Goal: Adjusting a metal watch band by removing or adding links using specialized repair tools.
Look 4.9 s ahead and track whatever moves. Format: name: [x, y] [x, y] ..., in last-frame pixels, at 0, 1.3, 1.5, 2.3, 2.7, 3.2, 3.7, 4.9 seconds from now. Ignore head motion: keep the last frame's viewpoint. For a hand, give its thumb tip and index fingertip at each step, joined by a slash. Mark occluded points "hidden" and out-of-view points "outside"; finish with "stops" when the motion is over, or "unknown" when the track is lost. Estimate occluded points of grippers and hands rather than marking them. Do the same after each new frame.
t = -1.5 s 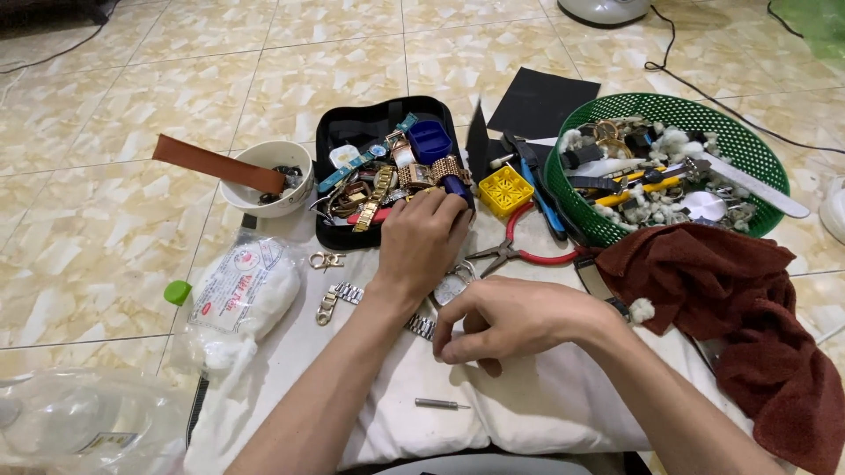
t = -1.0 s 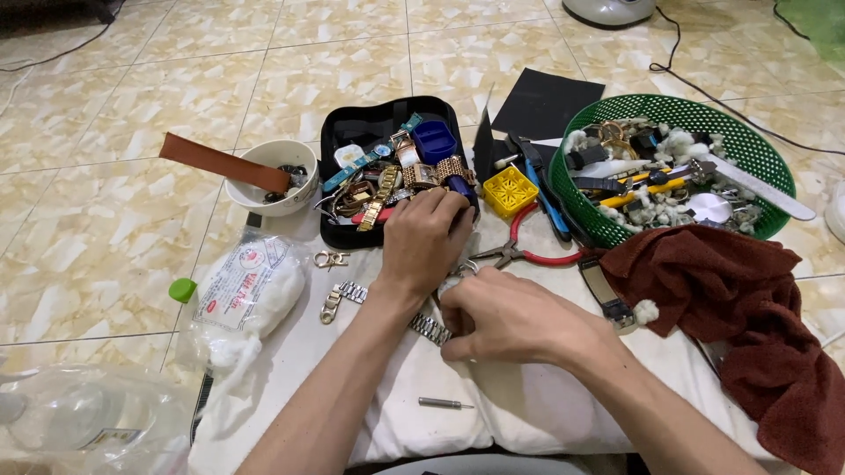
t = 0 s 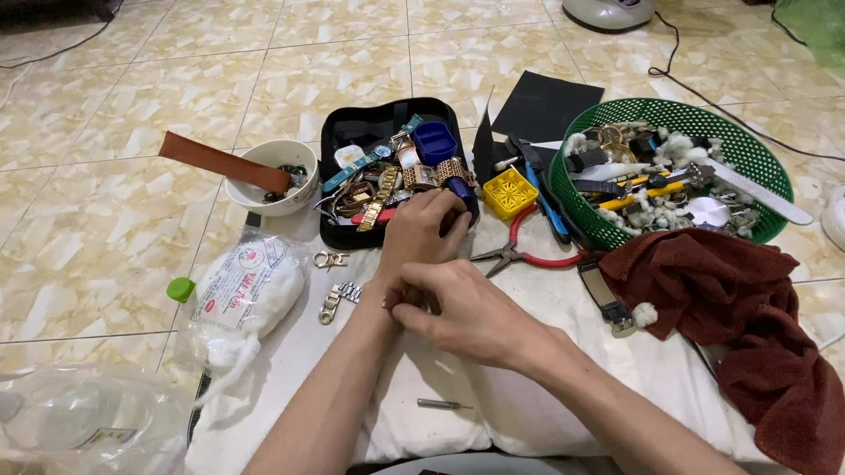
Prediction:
silver metal link watch band: [393, 301] [403, 316] [403, 316] [400, 315] [404, 318] [400, 311] stops
left hand: [468, 218]/[461, 215] [442, 198]/[444, 196] [442, 201]/[445, 201] [445, 205]/[445, 206] [440, 202]/[445, 202] stops
right hand: [402, 315]/[395, 314] [417, 335]/[423, 326] [417, 337]/[418, 322] [412, 334]/[413, 323] [415, 333]/[413, 309] [418, 312]/[413, 315] [412, 308]/[413, 314] [421, 311]/[425, 316]

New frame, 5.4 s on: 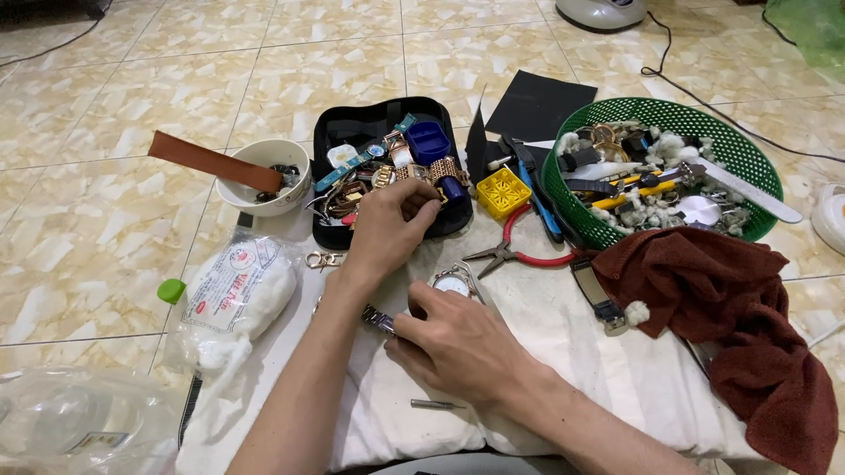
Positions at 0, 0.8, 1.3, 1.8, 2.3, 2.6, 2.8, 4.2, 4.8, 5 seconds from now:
silver metal link watch band: [382, 321] [398, 306] [426, 279] [461, 234] [463, 249] [462, 247] [460, 244] [438, 239] [441, 244] [444, 238]
left hand: [433, 208]/[437, 200] [430, 206]/[436, 195] [430, 203]/[440, 196] [453, 233]/[456, 215] [454, 225]/[460, 205] [455, 221]/[458, 214] [448, 217]/[457, 216] [432, 213]/[451, 215] [441, 220]/[449, 205] [439, 227]/[448, 206]
right hand: [391, 343]/[414, 338] [408, 307]/[396, 297] [430, 269]/[416, 251] [467, 229]/[464, 214] [464, 235]/[471, 223] [464, 233]/[472, 222] [463, 232]/[469, 224] [436, 261]/[446, 228] [452, 246]/[445, 226] [455, 248]/[452, 225]

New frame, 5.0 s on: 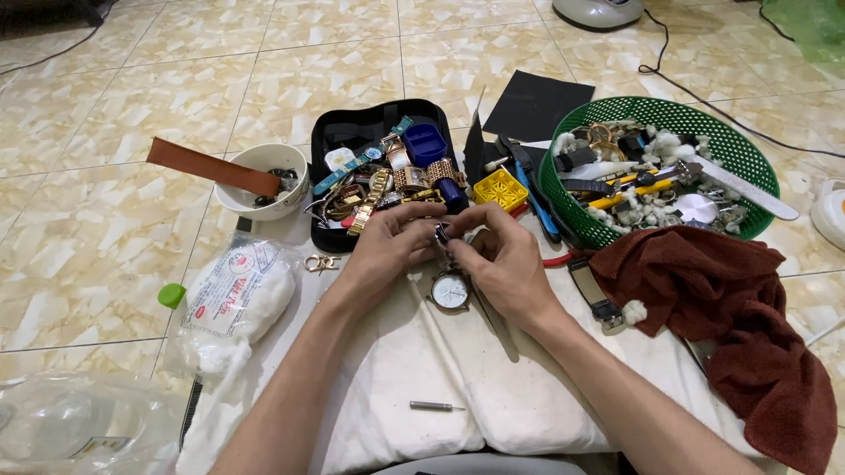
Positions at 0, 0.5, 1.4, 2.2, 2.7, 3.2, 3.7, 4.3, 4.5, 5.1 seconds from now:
silver metal link watch band: [442, 239] [444, 235] [451, 233] [449, 228] [452, 227] [452, 223] [449, 209] [454, 212] [458, 217] [468, 222]
left hand: [437, 228]/[447, 207] [444, 241]/[452, 209] [449, 243]/[450, 221] [440, 233]/[443, 215] [447, 232]/[441, 215] [437, 219]/[430, 210] [437, 214]/[438, 197] [436, 215]/[432, 193] [446, 233]/[439, 203] [468, 245]/[468, 226]
right hand: [454, 249]/[450, 226] [456, 249]/[454, 228] [466, 231]/[463, 214] [473, 229]/[468, 218] [470, 228]/[463, 216] [482, 221]/[478, 210] [486, 218]/[485, 209] [485, 224]/[485, 209] [490, 220]/[492, 205] [479, 227]/[482, 192]

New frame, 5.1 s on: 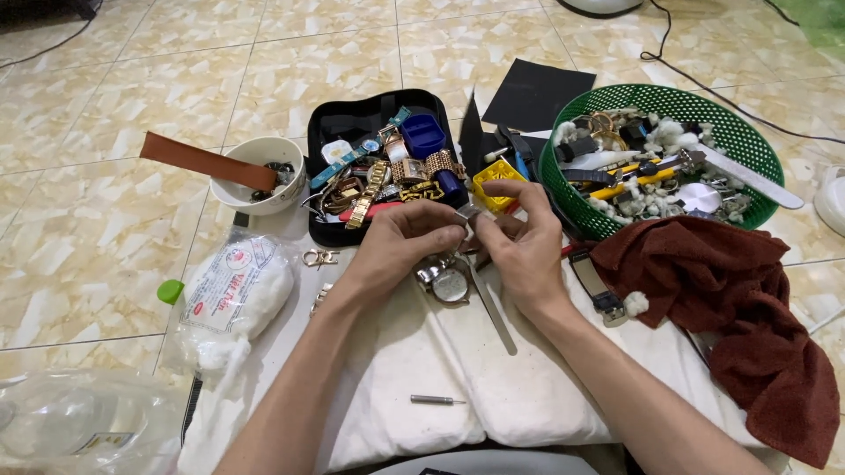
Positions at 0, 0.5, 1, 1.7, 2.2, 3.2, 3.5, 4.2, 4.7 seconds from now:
silver metal link watch band: [466, 218] [455, 239] [466, 224] [467, 225] [459, 219] [454, 204] [464, 211] [457, 211] [458, 215]
left hand: [465, 240]/[466, 221] [468, 245]/[469, 213] [469, 239]/[466, 211] [459, 233]/[459, 212] [462, 229]/[448, 199] [436, 209]/[443, 182] [468, 226]/[463, 197] [451, 218]/[460, 196] [453, 223]/[458, 208]
right hand: [477, 222]/[480, 187] [463, 218]/[461, 208] [477, 206]/[475, 201] [479, 208]/[474, 210] [469, 213]/[468, 209] [482, 216]/[470, 201] [476, 229]/[467, 208] [466, 217]/[455, 197] [468, 219]/[460, 207]

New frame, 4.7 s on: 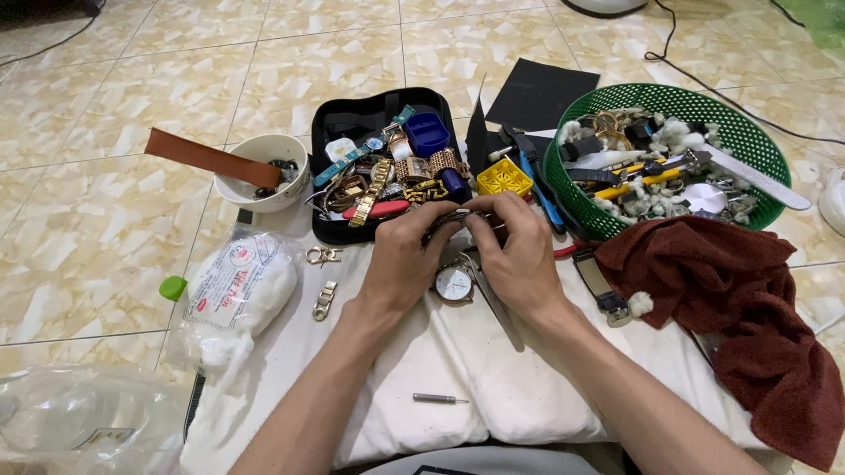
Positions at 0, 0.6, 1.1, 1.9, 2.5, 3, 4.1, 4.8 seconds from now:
left hand: [456, 221]/[461, 207] [455, 221]/[459, 212] [455, 223]/[464, 214] [446, 218]/[455, 208] [458, 240]/[461, 216] [462, 229]/[459, 216] [451, 213]/[451, 205] [456, 231]/[444, 217]
right hand: [471, 217]/[463, 205] [471, 218]/[461, 207] [475, 216]/[466, 197] [497, 194]/[494, 185] [509, 191]/[502, 182] [501, 193]/[499, 186] [502, 200]/[518, 182] [503, 195]/[520, 198]

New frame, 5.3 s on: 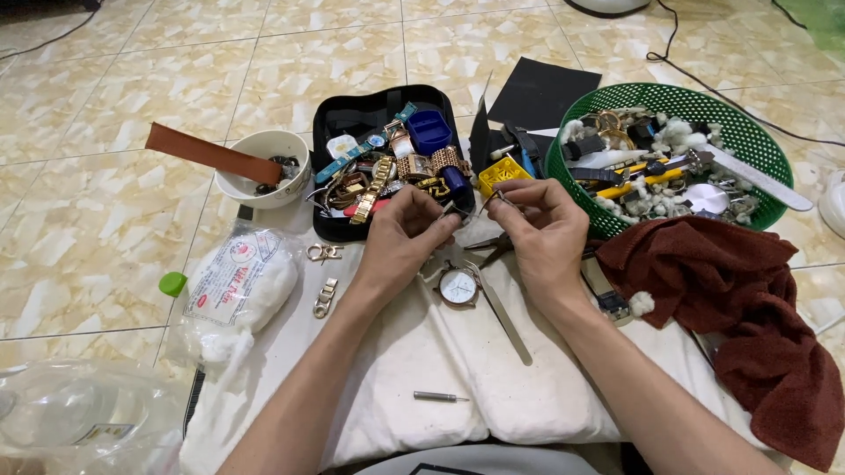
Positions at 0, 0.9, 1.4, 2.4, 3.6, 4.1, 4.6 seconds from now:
left hand: [455, 223]/[442, 218] [460, 224]/[443, 215] [464, 225]/[444, 212] [454, 217]/[460, 202] [458, 222]/[461, 211] [452, 223]/[459, 208] [465, 234]/[464, 217]
right hand: [492, 201]/[511, 201] [513, 197]/[521, 185] [487, 210]/[497, 198] [473, 218]/[468, 197] [474, 219]/[463, 207] [481, 216]/[469, 201] [475, 220]/[467, 203]

